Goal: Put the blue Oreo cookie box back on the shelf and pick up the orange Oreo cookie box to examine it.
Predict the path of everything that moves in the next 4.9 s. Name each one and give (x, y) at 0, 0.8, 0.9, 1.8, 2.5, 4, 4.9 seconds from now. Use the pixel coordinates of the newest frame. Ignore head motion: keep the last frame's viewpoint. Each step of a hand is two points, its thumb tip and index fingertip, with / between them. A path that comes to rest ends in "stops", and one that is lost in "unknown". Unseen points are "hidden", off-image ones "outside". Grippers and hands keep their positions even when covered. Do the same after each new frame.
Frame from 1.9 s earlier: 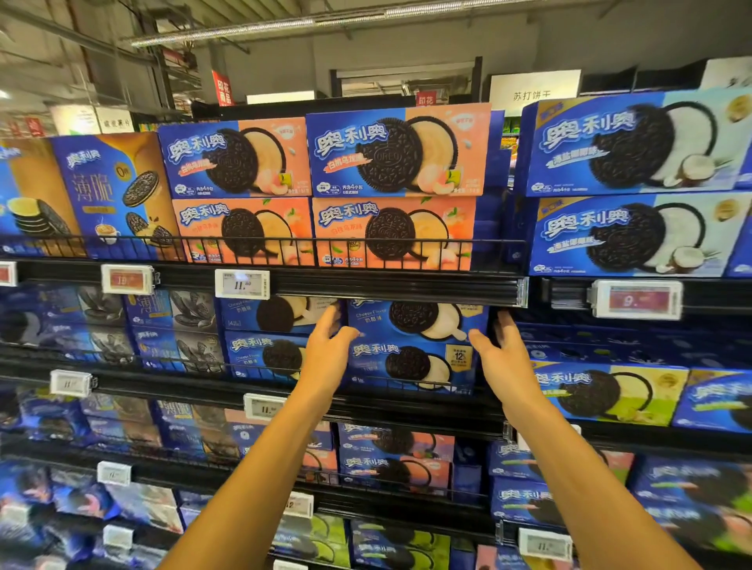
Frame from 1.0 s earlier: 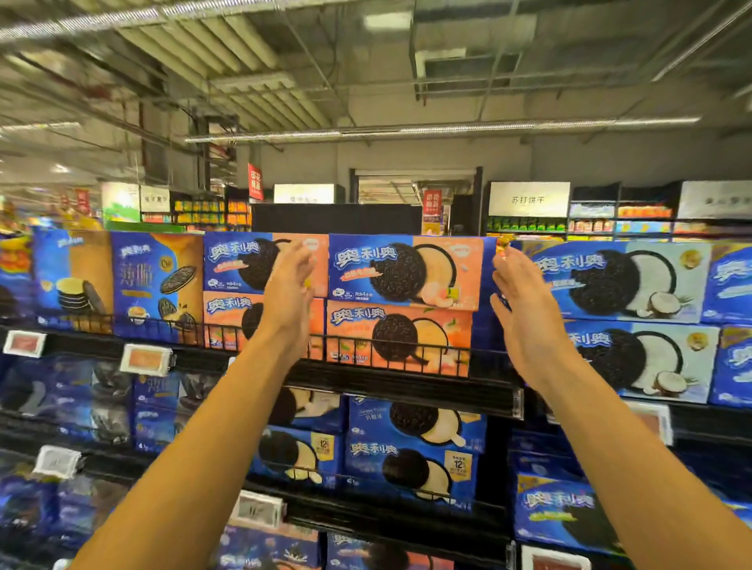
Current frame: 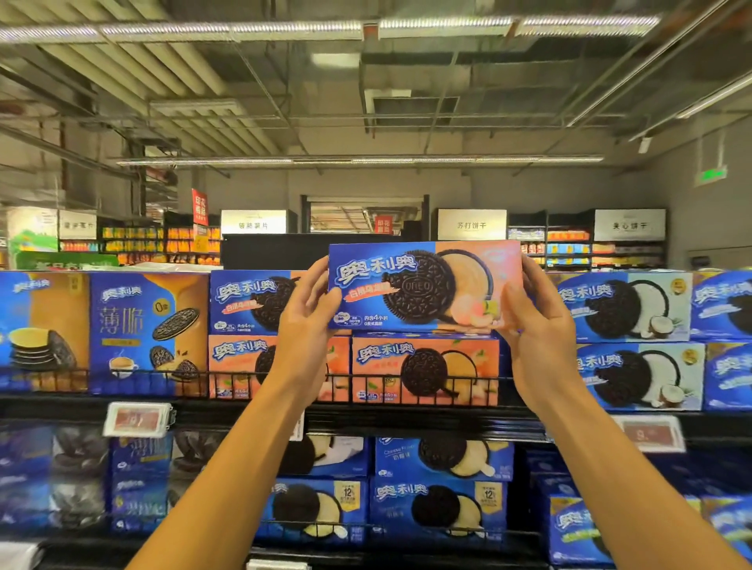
blue and orange peach Oreo box: (424, 286) (401, 428) (420, 453) (564, 557) outside outside (541, 547)
left hand: (334, 288)/(330, 258) (294, 441)/(296, 391) (306, 468)/(303, 410) outside/(458, 549) outside outside outside/(469, 559)
right hand: (506, 283)/(517, 255) (504, 430)/(504, 386) (524, 445)/(518, 398) (693, 569)/(679, 497) outside/(588, 566) outside/(650, 559) outside

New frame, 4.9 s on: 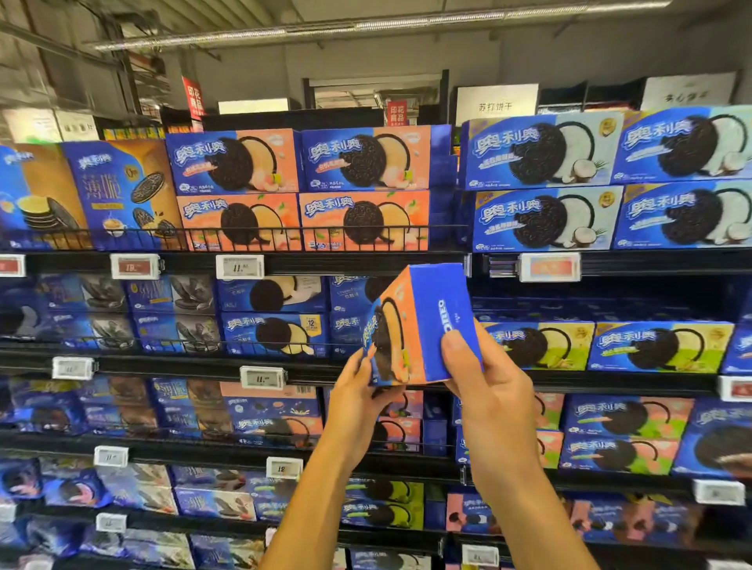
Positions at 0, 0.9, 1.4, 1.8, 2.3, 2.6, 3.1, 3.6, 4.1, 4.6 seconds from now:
blue and orange peach Oreo box: (417, 327) (341, 329) (309, 338) (288, 310) (275, 320) (261, 328) (252, 331) (241, 330) (255, 321) (242, 324)
left hand: (373, 359)/(382, 349) (267, 340)/(268, 327) (242, 346)/(238, 314) (234, 335)/(206, 288) (218, 342)/(188, 294) (190, 344)/(176, 290) (161, 326)/(182, 298) (141, 313)/(182, 314) (162, 333)/(175, 303) (150, 331)/(161, 303)
right hand: (443, 338)/(429, 317) (430, 335)/(422, 313) (378, 347)/(394, 318) (355, 341)/(368, 303) (344, 356)/(353, 305) (339, 349)/(352, 302) (343, 330)/(343, 306) (338, 318)/(313, 322) (347, 331)/(321, 317) (297, 337)/(290, 318)

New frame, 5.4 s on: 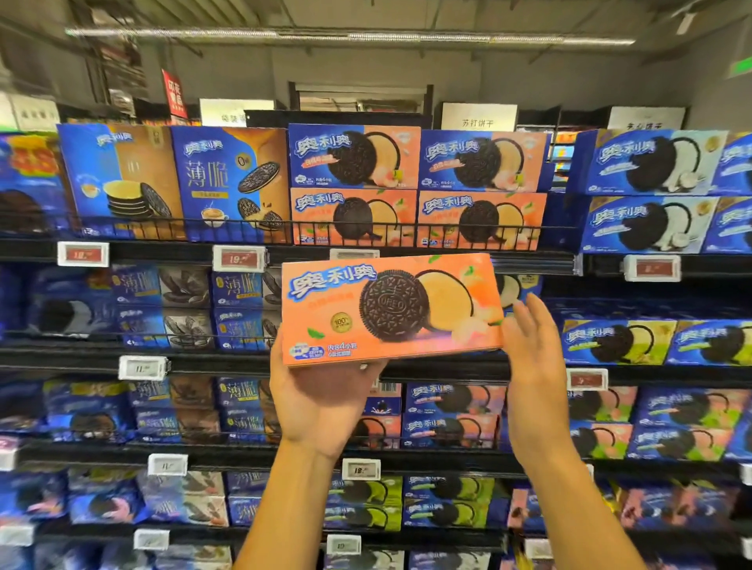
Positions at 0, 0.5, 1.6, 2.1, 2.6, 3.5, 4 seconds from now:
blue and orange peach Oreo box: (392, 308) (394, 317) (437, 293) (433, 290) (462, 279) (503, 159) (494, 153)
left hand: (297, 324)/(340, 297) (301, 326)/(350, 300) (403, 303)/(419, 277) (342, 302)/(319, 270) (392, 293)/(383, 267) (443, 172)/(450, 149) (442, 161)/(435, 141)
right hand: (502, 318)/(521, 286) (499, 334)/(492, 301) (443, 298)/(445, 269) (521, 286)/(488, 281) (542, 281)/(510, 268) (567, 157)/(566, 140) (554, 152)/(553, 142)

